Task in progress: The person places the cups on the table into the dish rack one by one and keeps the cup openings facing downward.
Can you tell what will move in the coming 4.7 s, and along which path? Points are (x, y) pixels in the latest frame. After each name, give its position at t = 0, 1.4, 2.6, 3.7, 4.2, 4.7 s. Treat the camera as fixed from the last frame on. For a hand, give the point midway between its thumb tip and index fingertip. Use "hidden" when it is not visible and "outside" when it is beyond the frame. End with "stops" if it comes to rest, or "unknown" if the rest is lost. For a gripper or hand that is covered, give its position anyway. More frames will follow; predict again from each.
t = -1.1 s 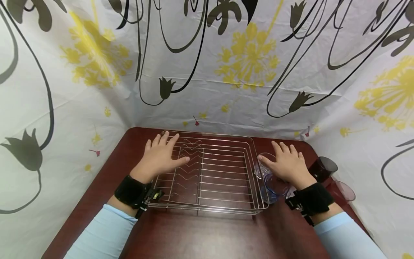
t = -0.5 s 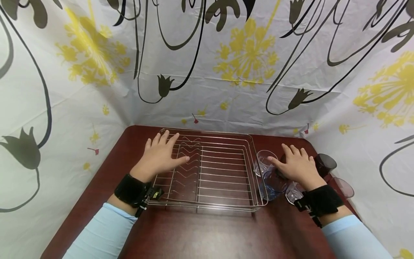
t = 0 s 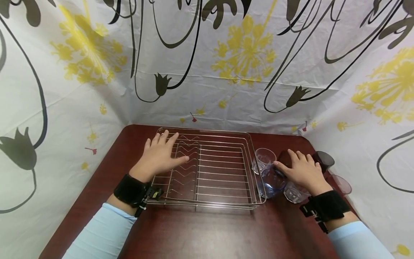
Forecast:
clear plastic cup: (296, 192) (296, 192) (296, 192) (293, 189) (298, 187) (302, 177)
right hand: (286, 157) (296, 171) (297, 177) (298, 179) (302, 177) (306, 167)

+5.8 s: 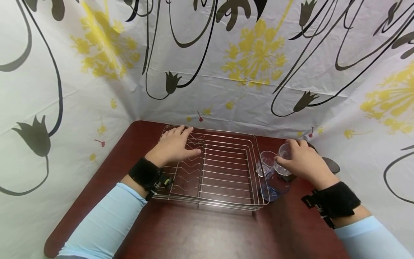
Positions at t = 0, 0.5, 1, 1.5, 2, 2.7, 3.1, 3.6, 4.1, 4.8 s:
clear plastic cup: (284, 160) (276, 155) (266, 155) (257, 154) (246, 155) (232, 157) (229, 160) (229, 160) stops
right hand: (285, 150) (276, 147) (265, 148) (257, 148) (246, 149) (233, 154) (230, 157) (231, 158) (236, 160) (238, 163)

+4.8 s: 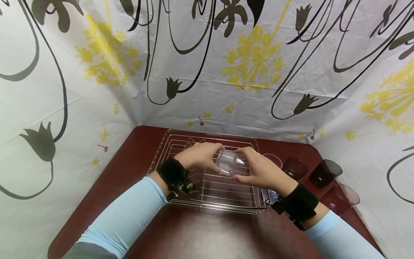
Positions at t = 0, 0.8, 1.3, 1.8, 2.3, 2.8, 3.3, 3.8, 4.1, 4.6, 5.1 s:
clear plastic cup: (231, 163) (231, 163) (229, 163) (223, 161) (221, 157) (219, 153) (220, 153) (219, 151) stops
left hand: (226, 162) (231, 161) (232, 158) (229, 156) (229, 151) (228, 149) (228, 148) (226, 145) stops
right hand: (237, 165) (237, 168) (244, 160) (252, 155) (254, 155) (260, 156) (260, 155) (261, 154) (261, 155) (263, 156) (265, 158)

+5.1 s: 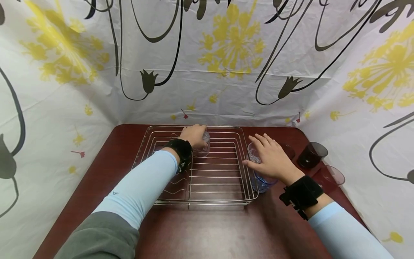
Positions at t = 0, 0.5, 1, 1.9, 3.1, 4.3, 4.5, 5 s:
smoky brown plastic cup: (289, 152) (289, 152) (289, 152) (289, 152) (289, 152) (289, 152) (289, 152) (277, 158)
left hand: (209, 137) (210, 137) (209, 130) (177, 142) (174, 151) (173, 154) stops
right hand: (250, 150) (252, 150) (255, 150) (263, 154) (278, 149) (277, 151) (277, 152) (278, 155)

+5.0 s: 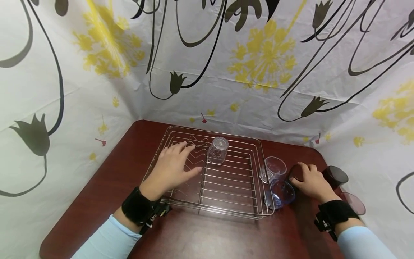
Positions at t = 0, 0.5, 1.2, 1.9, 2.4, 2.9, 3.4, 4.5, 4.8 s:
smoky brown plastic cup: (297, 175) (299, 177) (305, 171) (298, 165) (283, 159) (267, 156) (256, 158) (231, 164) (227, 165)
left hand: (199, 157) (203, 157) (205, 157) (208, 158) (212, 158) (212, 160) (214, 160) (219, 167) (220, 169)
right hand: (297, 172) (302, 172) (308, 164) (301, 158) (285, 153) (269, 151) (257, 154) (230, 162) (226, 164)

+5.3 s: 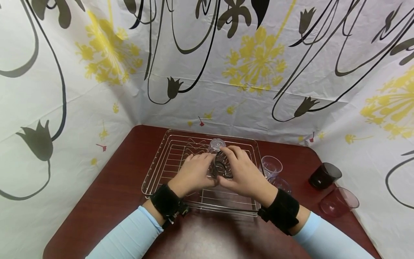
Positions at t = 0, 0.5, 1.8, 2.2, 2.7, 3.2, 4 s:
smoky brown plastic cup: (221, 165) (222, 168) (223, 171) (225, 171) (226, 171) (227, 172) (230, 171)
left hand: (220, 168) (223, 171) (220, 172) (221, 171) (224, 170) (228, 172) (239, 168)
right hand: (221, 163) (223, 165) (230, 172) (231, 172) (232, 172) (232, 175) (238, 174)

